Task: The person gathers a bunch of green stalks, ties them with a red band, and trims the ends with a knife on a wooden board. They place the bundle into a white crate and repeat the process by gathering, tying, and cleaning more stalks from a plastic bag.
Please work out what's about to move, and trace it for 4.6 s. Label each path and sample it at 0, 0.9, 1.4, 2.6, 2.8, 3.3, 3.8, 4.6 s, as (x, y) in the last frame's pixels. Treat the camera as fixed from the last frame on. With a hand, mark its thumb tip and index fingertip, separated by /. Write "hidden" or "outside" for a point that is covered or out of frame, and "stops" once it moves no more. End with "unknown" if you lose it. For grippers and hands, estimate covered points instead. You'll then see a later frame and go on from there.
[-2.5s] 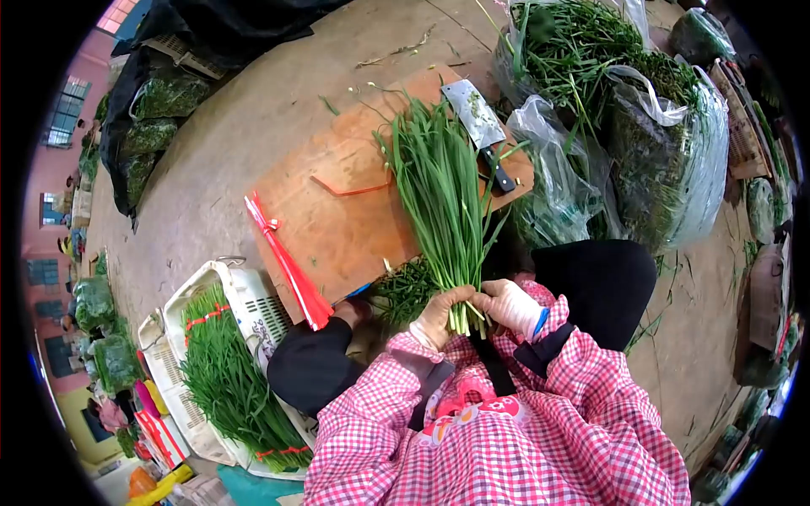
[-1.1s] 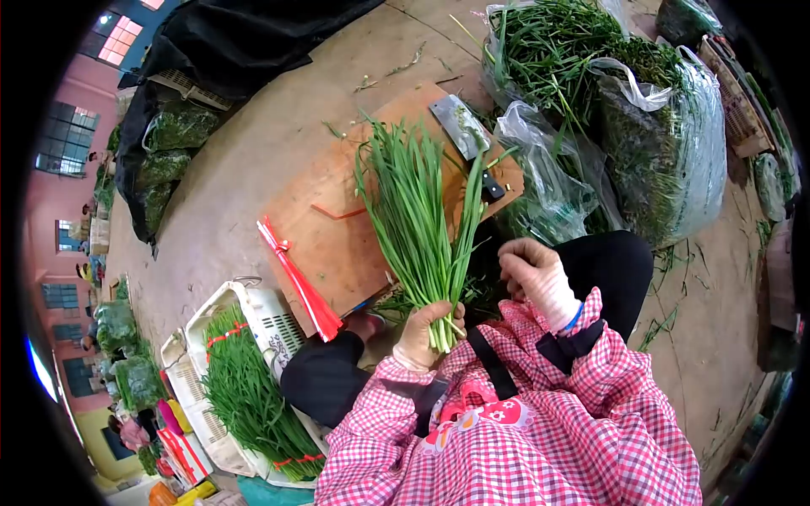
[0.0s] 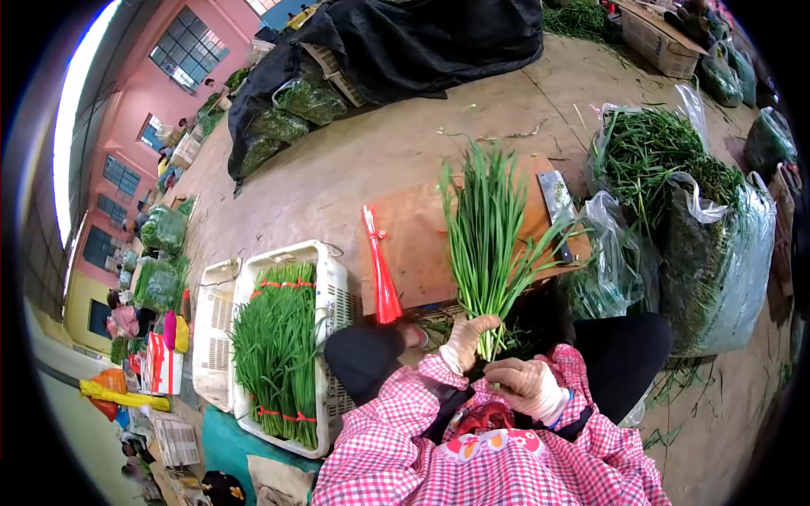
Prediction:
bunch of green chives: (487, 247) (521, 254) (514, 269) (513, 259) (517, 260) (537, 275) (544, 291) (571, 283)
left hand: (494, 317)/(495, 312) (495, 344)/(498, 326) (482, 347)/(484, 332) (480, 354)/(482, 340) (476, 354)/(478, 337) (485, 360)/(489, 340) (486, 364)/(491, 337) (498, 365)/(498, 344)
right hand: (491, 390)/(490, 379) (503, 358)/(509, 347) (548, 335)/(539, 337) (528, 343)/(520, 330) (586, 309)/(577, 299) (626, 261)/(624, 251) (572, 268)/(568, 250) (521, 348)/(519, 338)

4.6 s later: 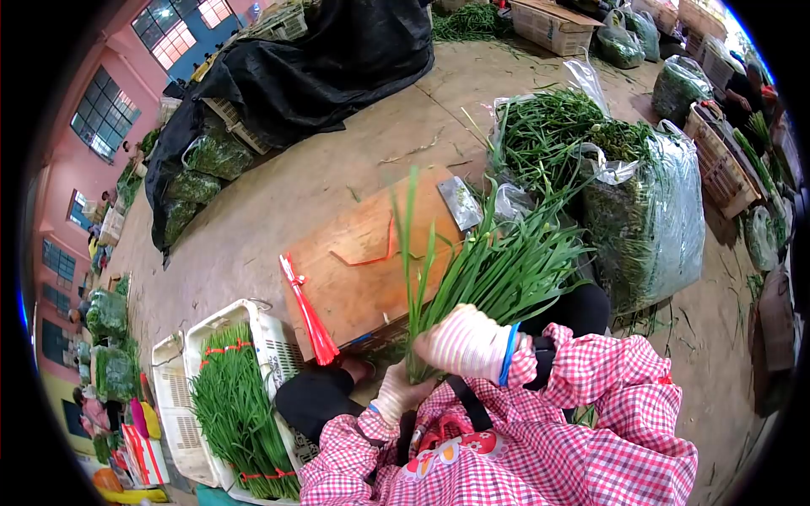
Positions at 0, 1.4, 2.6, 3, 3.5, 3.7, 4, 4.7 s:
bunch of green chives: (487, 281) (470, 294) (484, 294) (466, 257) (541, 182) (563, 202) (577, 252) (564, 315)
single green chive leaf: hidden hidden (583, 214) (706, 300) (677, 448) (657, 467) hidden hidden
left hand: (438, 377)/(432, 357) (433, 377)/(428, 358) (423, 378)/(427, 360) (411, 343)/(412, 335) (480, 289)/(484, 285) (491, 292)/(493, 289) (486, 318)/(496, 301) (480, 383)/(492, 364)
right hand: (446, 357)/(443, 349) (516, 216)/(515, 211) (625, 220)/(623, 215) (717, 321)/(717, 319) (685, 459)/(683, 460) (661, 488)/(659, 488) (627, 498)/(645, 492) (722, 310)/(707, 293)

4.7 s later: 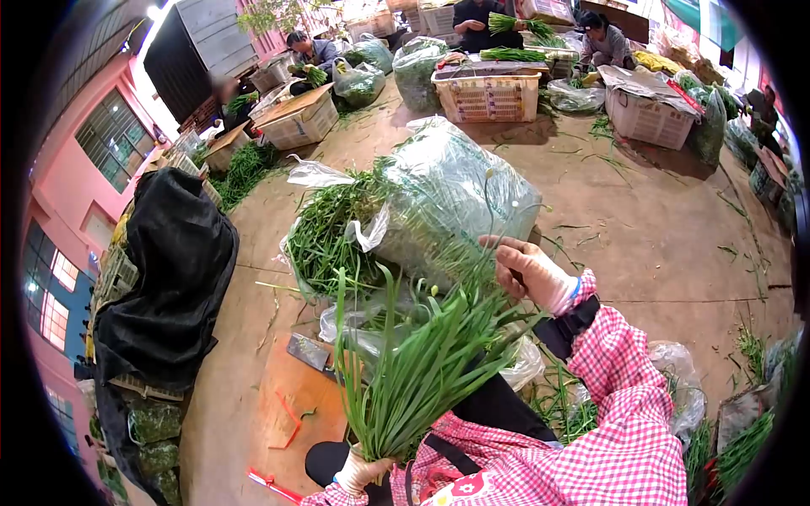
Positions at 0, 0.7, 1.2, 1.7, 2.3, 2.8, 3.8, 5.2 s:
bunch of green chives: (411, 367) (454, 393) (465, 390) (432, 369) (246, 365) (321, 414) (322, 437) (315, 434)
thin chive stalks with buds: (491, 240) (536, 269) (558, 273) (571, 289) hidden hidden hidden hidden
left hand: (396, 457)/(395, 438) (423, 478)/(427, 459) (420, 463)/(426, 447) (390, 438)/(389, 418) (295, 440)/(289, 440) (374, 468)/(356, 464) (363, 459)/(365, 454) (360, 456)/(368, 442)
right hand: (501, 249)/(488, 244) (520, 266)/(517, 272) (550, 266)/(543, 276) (585, 280)/(575, 279) (322, 448)/(319, 422) (352, 460)/(352, 460) (364, 446)/(362, 440) (376, 457)/(384, 446)

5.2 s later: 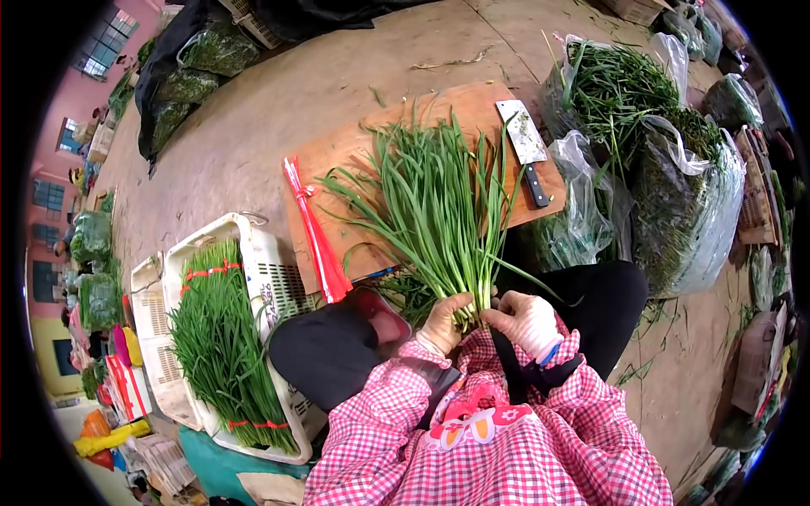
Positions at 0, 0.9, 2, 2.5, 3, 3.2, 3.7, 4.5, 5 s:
single chive stalk: hidden hidden hidden (498, 242) (653, 311) hidden hidden hidden hidden
right hand: (487, 317)/(501, 312) (489, 328)/(496, 326) (449, 260)/(455, 262) (491, 258)/(489, 262) (673, 308)/(669, 304) (704, 369)/(698, 369) (623, 424)/(618, 430) (480, 285)/(485, 278) (474, 275)/(481, 269)

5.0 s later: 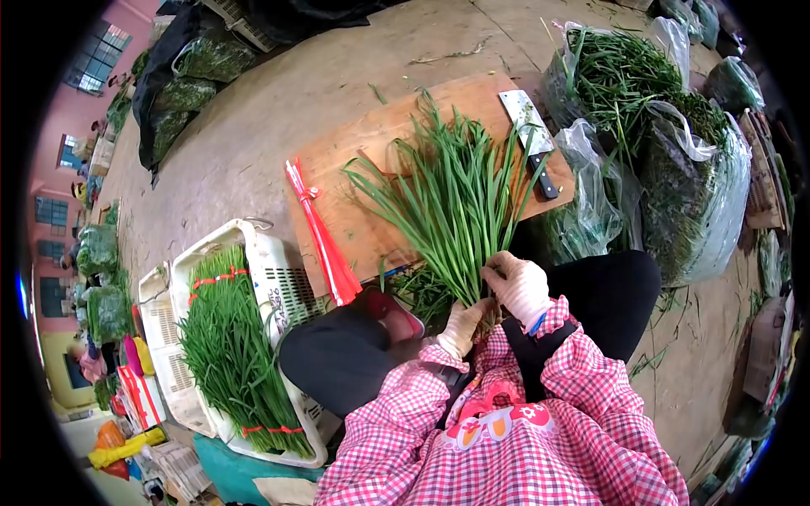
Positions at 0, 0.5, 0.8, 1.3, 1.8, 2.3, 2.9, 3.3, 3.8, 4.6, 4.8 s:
single chive stalk: hidden hidden hidden (507, 232) (528, 244) (738, 333) hidden hidden hidden hidden hidden
single chive stalk: hidden hidden hidden hidden hidden hidden hidden hidden hidden (521, 218) (568, 214)
left hand: (490, 300)/(493, 294) (490, 299)/(488, 289) (488, 296)/(489, 291) (483, 294)/(495, 289) (483, 295)/(493, 301) (485, 295)/(493, 300) (487, 297)/(489, 296) (487, 294)/(491, 297) (484, 300)/(491, 297) (470, 288)/(488, 294) (472, 286)/(489, 294)
right hand: (485, 272)/(492, 265) (481, 247)/(492, 246) (495, 251)/(500, 250) (499, 256)/(497, 259) (524, 261)/(524, 255) (733, 349)/(734, 345) (668, 358)/(668, 351) (473, 250)/(471, 244) (451, 244)/(456, 245) (509, 249)/(507, 253) (553, 254)/(551, 251)

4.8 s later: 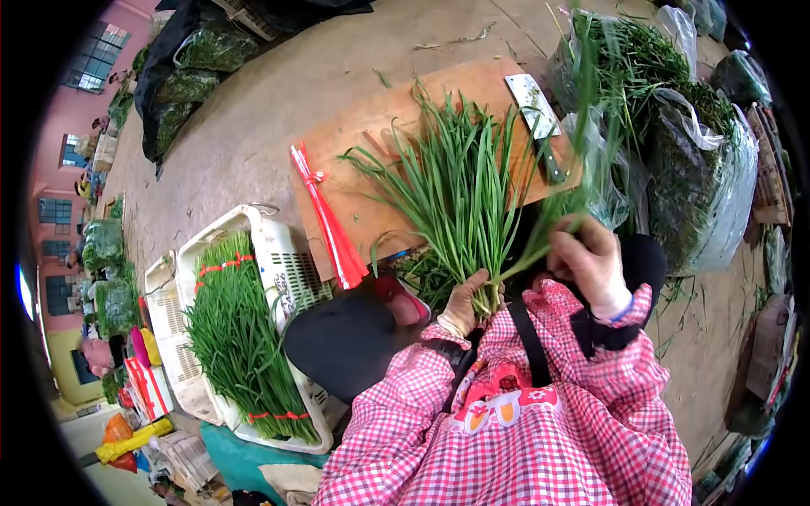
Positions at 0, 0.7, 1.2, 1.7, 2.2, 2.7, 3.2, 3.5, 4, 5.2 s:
single chive stalk: (576, 196) (655, 413) hidden hidden hidden hidden hidden hidden hidden hidden
left hand: (479, 269)/(495, 278) (493, 279)/(500, 280) (496, 278)/(494, 268) (483, 280)/(501, 282) (474, 278)/(501, 275) (472, 279)/(498, 273) (479, 279)/(497, 271) (483, 280)/(494, 276) (489, 283)/(495, 272) (484, 287)/(492, 280)
right hand: (560, 236)/(558, 233) (651, 415)/(648, 419) (605, 263)/(600, 259) (485, 254)/(493, 250) (491, 252)/(499, 248) (495, 246)/(504, 240) (497, 244)/(496, 248) (494, 246)/(495, 251) (489, 253)/(489, 250) (580, 216)/(572, 210)

